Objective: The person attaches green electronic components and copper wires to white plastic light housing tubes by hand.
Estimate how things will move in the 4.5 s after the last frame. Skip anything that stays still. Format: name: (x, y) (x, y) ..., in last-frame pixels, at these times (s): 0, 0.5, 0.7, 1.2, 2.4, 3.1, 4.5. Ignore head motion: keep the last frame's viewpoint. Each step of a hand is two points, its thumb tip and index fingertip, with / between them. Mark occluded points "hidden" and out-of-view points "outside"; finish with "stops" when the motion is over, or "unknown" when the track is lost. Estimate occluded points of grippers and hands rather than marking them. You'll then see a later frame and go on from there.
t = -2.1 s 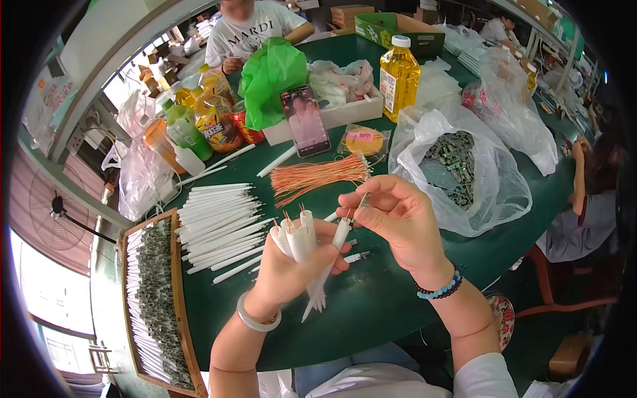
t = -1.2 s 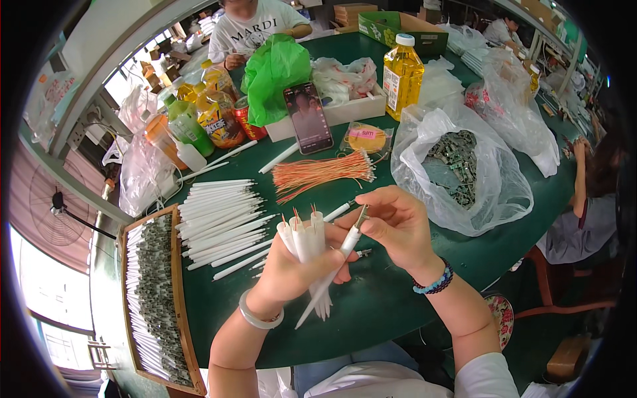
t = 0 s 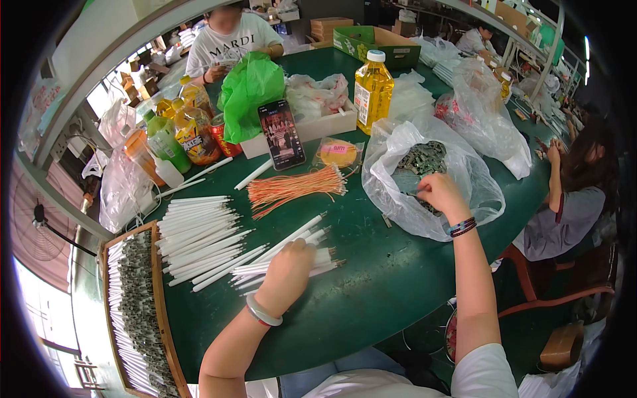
small bunch of white plastic tubes: (297, 261) (279, 257) (292, 255) (286, 252) (288, 259) (287, 259) (304, 267)
small green circuit board: hidden hidden (346, 217) (319, 239) (332, 216) (331, 218) (336, 224)
left hand: (302, 262)/(309, 254) (298, 249)/(300, 238) (311, 245)/(315, 236) (309, 242)/(311, 229) (313, 253)/(315, 247) (318, 258)/(321, 243) (326, 263)/(319, 232)
right hand: (423, 192)/(423, 189) (394, 192)/(394, 173) (350, 230)/(340, 207) (330, 238)/(325, 230) (330, 224)/(325, 205) (331, 239)/(327, 201) (361, 218)/(363, 210)

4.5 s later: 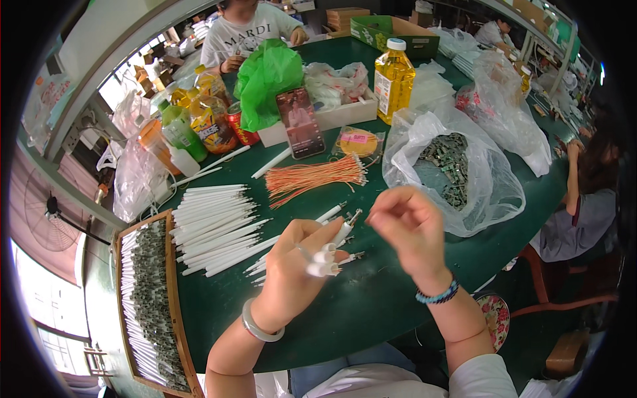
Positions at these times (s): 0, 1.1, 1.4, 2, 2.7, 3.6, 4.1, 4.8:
small bunch of white plastic tubes: (320, 261) (311, 243) (300, 242) (304, 240) (309, 246) (312, 244) (309, 256) (311, 255)
small green circuit board: hidden (358, 229) (332, 225) (349, 210) (355, 201) (342, 208) (342, 229) hidden
left hand: (343, 257)/(338, 224) (335, 243)/(333, 232) (332, 238)/(324, 227) (328, 240)/(323, 225) (336, 249)/(321, 232) (335, 250)/(330, 223) (341, 262)/(331, 240) (325, 258)/(326, 250)
right hand: (381, 211)/(384, 202) (369, 237)/(370, 221) (334, 249)/(327, 220) (345, 220)/(345, 202) (349, 211)/(352, 187) (338, 220)/(341, 196) (345, 238)/(346, 213) (447, 161)/(447, 153)

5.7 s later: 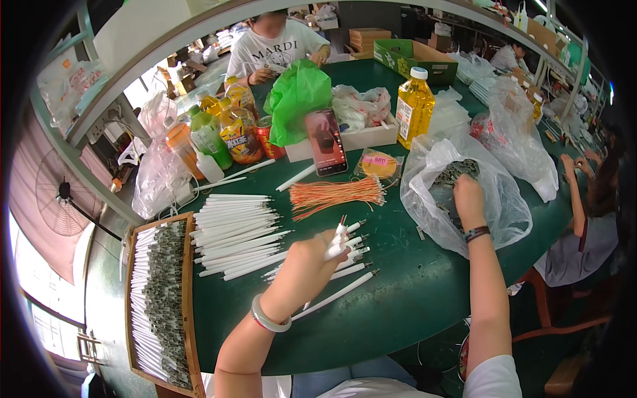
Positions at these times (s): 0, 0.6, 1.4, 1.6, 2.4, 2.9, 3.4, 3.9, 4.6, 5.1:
small green circuit board: hidden (360, 246) (377, 221) (376, 222) (375, 230) (366, 242) hidden hidden hidden hidden
small green circuit board: hidden hidden hidden hidden hidden hidden hidden hidden (362, 245) (379, 225)
left hand: (343, 250)/(343, 238) (357, 250)/(355, 249) (345, 246)/(353, 239) (346, 247)/(355, 239) (351, 253)/(358, 244) (346, 256)/(352, 247) (336, 265)/(342, 255) (343, 249)/(341, 245) (354, 253)/(351, 257) (357, 256)/(362, 246)
right hand: (457, 183)/(459, 183) (370, 249)/(367, 241) (376, 228)/(377, 215) (374, 229)/(372, 219) (372, 241)/(370, 223) (417, 202)/(420, 178) (431, 200)/(436, 198) (445, 185)/(450, 185) (357, 253)/(355, 246) (378, 232)/(377, 213)

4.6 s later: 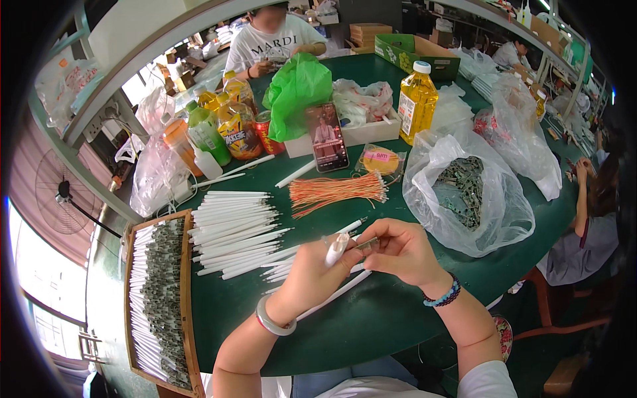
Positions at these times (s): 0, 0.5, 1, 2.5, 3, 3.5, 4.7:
small bunch of white plastic tubes: (335, 253) (339, 262) (350, 271) hidden (324, 248) (339, 239) (362, 258)
small green circuit board: (367, 245) (385, 224) (382, 230) hidden hidden hidden hidden
small green circuit board: hidden hidden hidden hidden (361, 244) (381, 232) (386, 242)
left hand: (358, 253)/(355, 257) (362, 256)/(367, 246) (366, 265)/(371, 234) (341, 258)/(346, 249) (349, 246)/(348, 245) (343, 240)/(350, 235) (365, 272)/(372, 251)
right hand: (362, 253)/(360, 245) (384, 232)/(383, 212) (378, 238)/(379, 218) (458, 189)/(460, 187) (365, 255)/(367, 237) (377, 242)/(376, 219) (379, 250)/(384, 232)

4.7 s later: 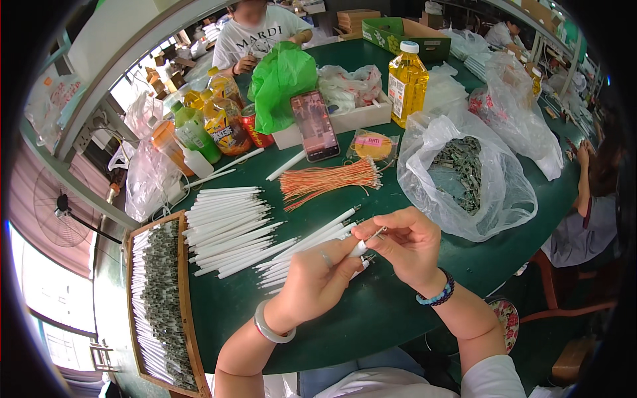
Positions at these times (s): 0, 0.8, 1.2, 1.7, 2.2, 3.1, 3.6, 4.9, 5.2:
small bunch of white plastic tubes: (353, 252) (345, 248) (349, 251) (352, 255) (346, 251) (346, 259) (345, 258) hidden (349, 287)
small green circuit board: (376, 234) (403, 210) (377, 223) (376, 239) (369, 236) (362, 235) (361, 232) hidden hidden
left hand: (357, 266)/(364, 244) (346, 258)/(347, 230) (349, 257)/(349, 237) (354, 266)/(351, 246) (347, 258)/(342, 243) (352, 263)/(346, 238) (353, 264)/(348, 208) (368, 267)/(388, 247) (364, 288)/(373, 253)
right hand: (369, 243)/(374, 224) (403, 214)/(404, 193) (374, 232)/(375, 213) (374, 243)/(375, 222) (360, 261)/(371, 224) (367, 242)/(364, 240) (366, 243)/(367, 240) (406, 194)/(404, 193) (366, 223)/(371, 213)

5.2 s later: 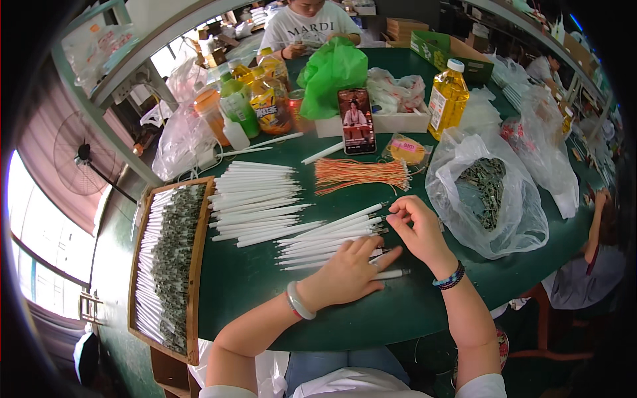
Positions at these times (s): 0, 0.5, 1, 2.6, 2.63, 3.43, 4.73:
large bunch of white plastic tubes: (257, 229) (257, 229) (254, 231) (344, 238) (348, 239) (350, 243) (344, 241)
left hand: (377, 281)/(392, 249) (376, 260)/(378, 225) (365, 251)/(365, 217) (370, 219)/(365, 212) (362, 218)/(358, 212) (368, 227)/(364, 218) (379, 245)/(372, 232)
right hand: (391, 219)/(397, 210) (290, 237)/(286, 216) (250, 227)/(252, 222) (412, 225)/(410, 218) (433, 200)/(431, 198) (409, 207)/(407, 193) (407, 213)/(408, 195)

